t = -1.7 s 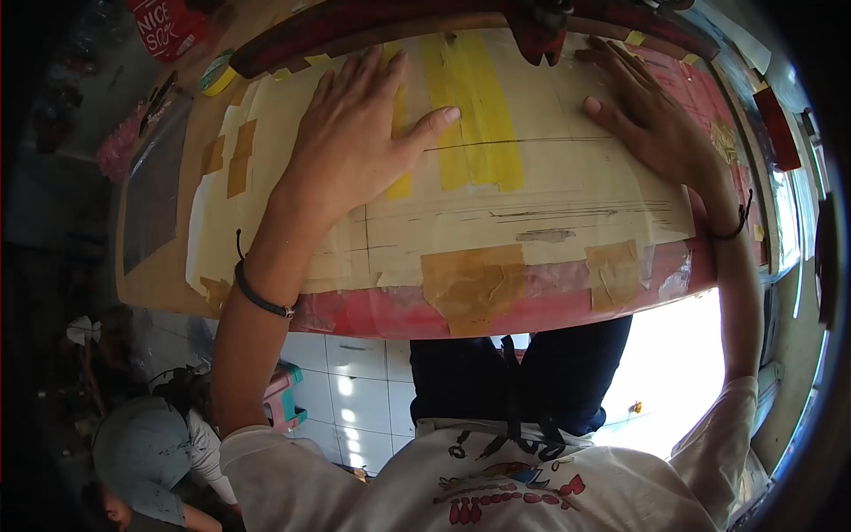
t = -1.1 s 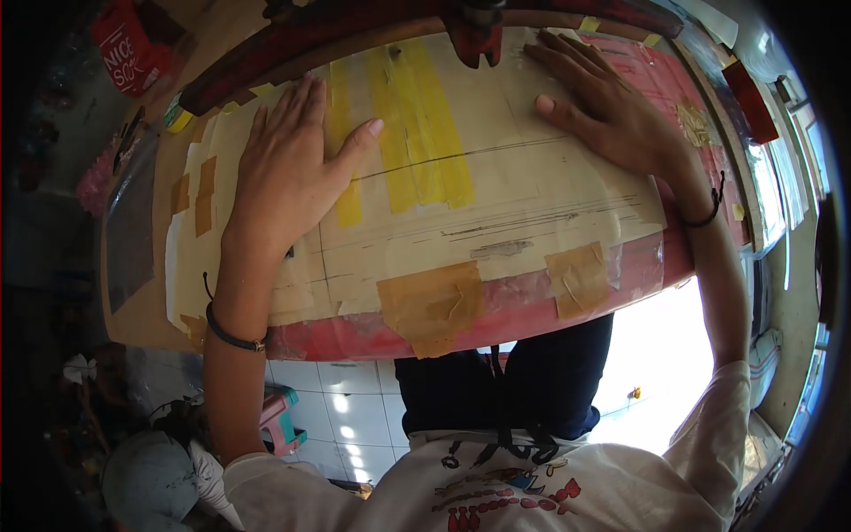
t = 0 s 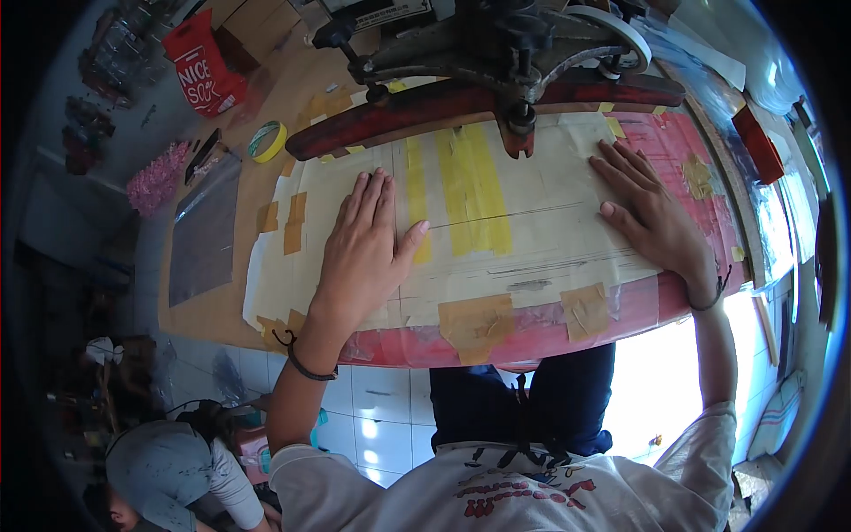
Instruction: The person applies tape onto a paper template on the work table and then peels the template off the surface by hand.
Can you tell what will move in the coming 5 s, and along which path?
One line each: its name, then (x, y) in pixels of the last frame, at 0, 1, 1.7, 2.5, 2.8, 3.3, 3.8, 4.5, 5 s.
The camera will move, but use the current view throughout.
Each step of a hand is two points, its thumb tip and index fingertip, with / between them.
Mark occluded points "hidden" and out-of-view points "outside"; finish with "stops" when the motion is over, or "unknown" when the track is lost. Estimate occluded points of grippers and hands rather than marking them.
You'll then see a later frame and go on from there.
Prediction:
left hand: (421, 225)/(382, 180) (418, 297)/(409, 247) (457, 360)/(442, 322) (455, 356)/(442, 319) (469, 360)/(446, 325) (586, 258)/(571, 230) (617, 190)/(612, 144) (612, 190)/(616, 138) (623, 178)/(614, 131)
right hand: (604, 207)/(601, 160) (628, 257)/(625, 218) (636, 294)/(638, 264) (638, 293)/(639, 265) (638, 295)/(638, 267) (621, 177)/(621, 152) (640, 159)/(631, 142) (639, 151)/(639, 142) (640, 150)/(631, 130)

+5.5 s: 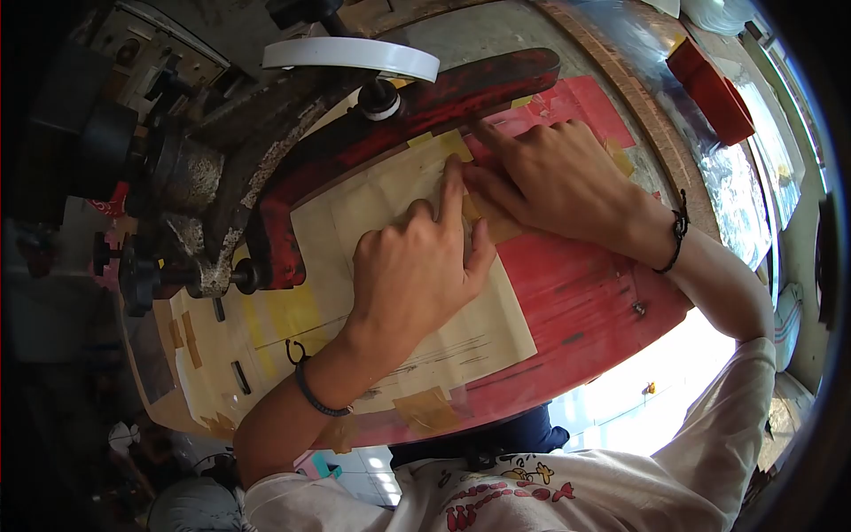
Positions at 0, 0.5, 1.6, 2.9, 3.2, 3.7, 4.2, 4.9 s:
short yellow tape scrap: (455, 145) (455, 145) (450, 142) (574, 80) (491, 179) (491, 191) hidden hidden
left hand: (476, 229)/(447, 161) (476, 228)/(440, 166) (472, 228)/(441, 169) (472, 230)/(440, 169) (477, 228)/(455, 177) (485, 216)/(475, 204) (497, 261)/(495, 243) (489, 263)/(498, 249)
right hand: (480, 173)/(473, 134) (471, 178)/(465, 137) (484, 166)/(480, 148) (596, 95)/(572, 72) (521, 168)/(509, 179) (518, 183)/(506, 197) (531, 248)/(516, 211) (559, 205)/(540, 205)

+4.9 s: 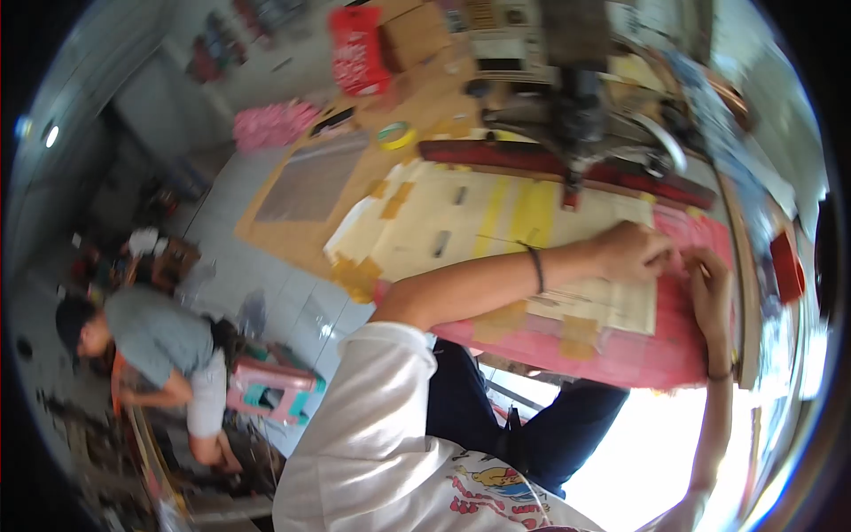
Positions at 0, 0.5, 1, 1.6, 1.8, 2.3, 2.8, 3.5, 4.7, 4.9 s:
yellow tape roll: (395, 136) (395, 136) (395, 136) (395, 136) (395, 136) (392, 131) (634, 240) (644, 251) (631, 255) (638, 256)
long yellow tape strip: hidden hidden hidden hidden hidden hidden hidden hidden (642, 291) (659, 285)
left hand: (658, 266)/(663, 263) (660, 268)/(663, 266) (663, 267)/(666, 265) (645, 275)/(650, 270) (553, 284)/(547, 275) (392, 148)/(388, 138) (629, 311)/(629, 283) (625, 295)/(641, 266) (632, 294)/(639, 271) (633, 287)/(640, 269)
right hand: (693, 262)/(685, 258) (699, 495)/(699, 485) (693, 442)/(705, 440) (614, 320)/(620, 288) (614, 319)/(624, 287) (660, 304)/(659, 294) (649, 325)/(687, 248) (645, 297)/(655, 232) (646, 300)/(659, 288) (666, 283)/(674, 278)

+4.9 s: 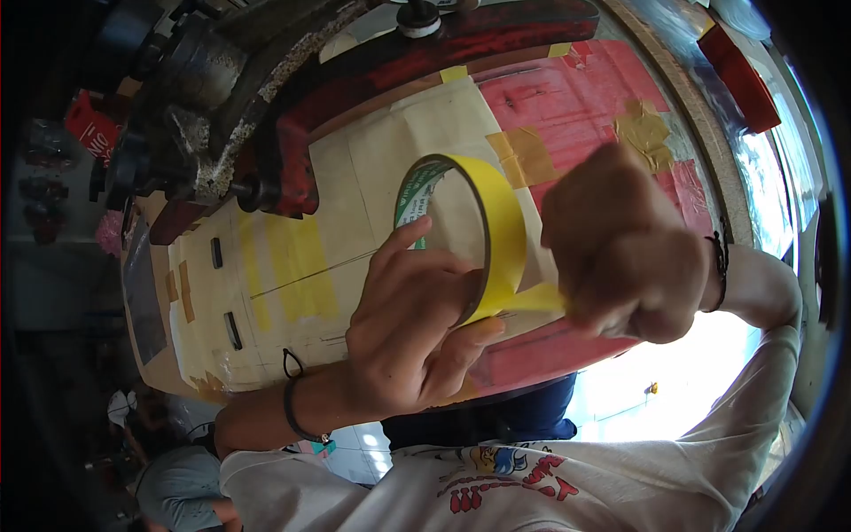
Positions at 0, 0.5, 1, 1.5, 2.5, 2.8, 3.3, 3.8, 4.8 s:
yellow tape roll: (460, 239) (398, 223) (401, 230) (402, 231) (417, 231) (420, 248) (385, 313) (52, 293) (153, 261)
long yellow tape strip: (535, 299) (477, 211) (489, 237) (480, 261) hidden hidden (593, 380) (475, 288) (526, 187)
left hand: (479, 304)/(481, 259) (437, 247)/(433, 224) (459, 253)/(442, 251) (459, 256)/(445, 254) (469, 273)/(450, 292) (464, 291)/(436, 310) (413, 432)/(346, 435) (55, 313)/(64, 299) (503, 265)/(507, 217)
right hand: (549, 300)/(564, 304) (511, 231)/(498, 112) (533, 255)/(515, 217) (513, 234)/(523, 164) (513, 269)/(496, 253) (510, 297)/(493, 285) (582, 380)/(571, 387) (494, 317)/(460, 286) (535, 199)/(510, 181)

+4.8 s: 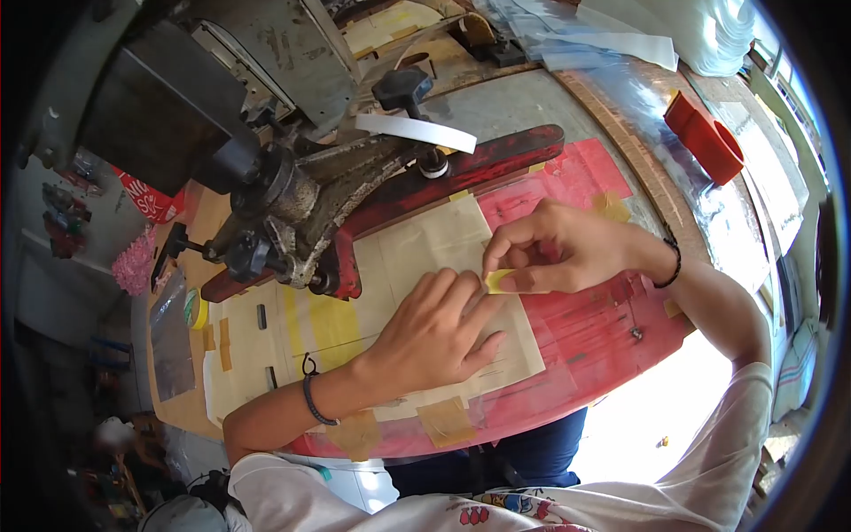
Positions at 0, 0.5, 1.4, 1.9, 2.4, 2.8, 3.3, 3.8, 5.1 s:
long yellow tape strip: (505, 281) (548, 251) (538, 245) (528, 233) (536, 234) (532, 236) (525, 219) (548, 212) (508, 190)
left hand: (493, 336)/(494, 301) (531, 300)/(529, 251) (525, 251)/(510, 202) (518, 242)/(513, 205) (523, 244)/(519, 211) (519, 238)/(501, 240) (502, 224)/(493, 241) (523, 266)/(543, 225) (507, 257)/(519, 205)
right hand: (511, 288)/(495, 276) (555, 266)/(527, 249) (555, 268)/(506, 228) (552, 236)/(546, 228) (557, 232)/(547, 230) (550, 234)/(544, 226) (547, 216)/(547, 216) (559, 203)/(561, 198) (532, 186)/(519, 164)

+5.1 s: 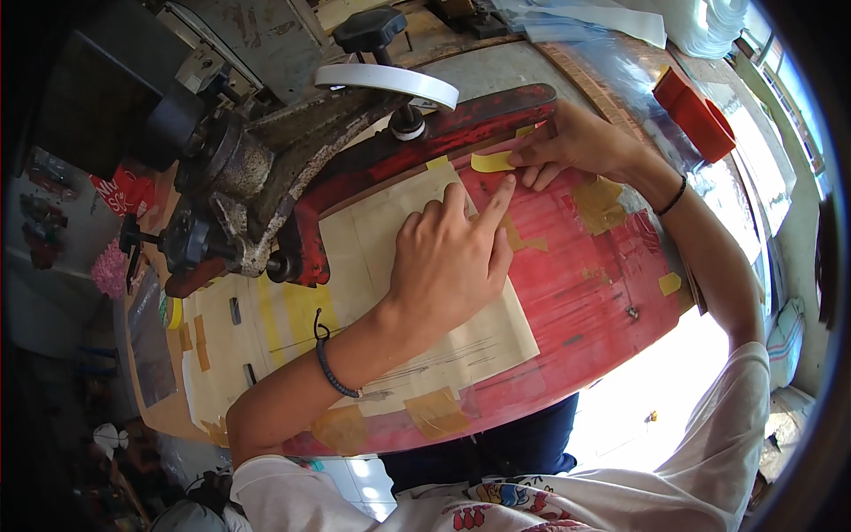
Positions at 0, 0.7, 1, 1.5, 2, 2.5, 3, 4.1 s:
long yellow tape strip: (492, 162) (480, 161) (482, 171) (473, 164) (472, 162) (469, 162) (462, 164) (463, 166)
left hand: (493, 234)/(505, 178) (480, 227)/(472, 167) (481, 230)/(474, 168) (481, 229)/(455, 171) (481, 227)/(450, 168) (480, 226)/(446, 170) (480, 227)/(445, 172) (483, 218)/(447, 201)
right hand: (519, 157)/(503, 135) (512, 162)/(496, 131) (523, 171)/(497, 145) (509, 143)/(492, 142) (505, 140)/(492, 142) (502, 151)/(487, 142) (499, 155)/(489, 144) (478, 165)/(494, 163)

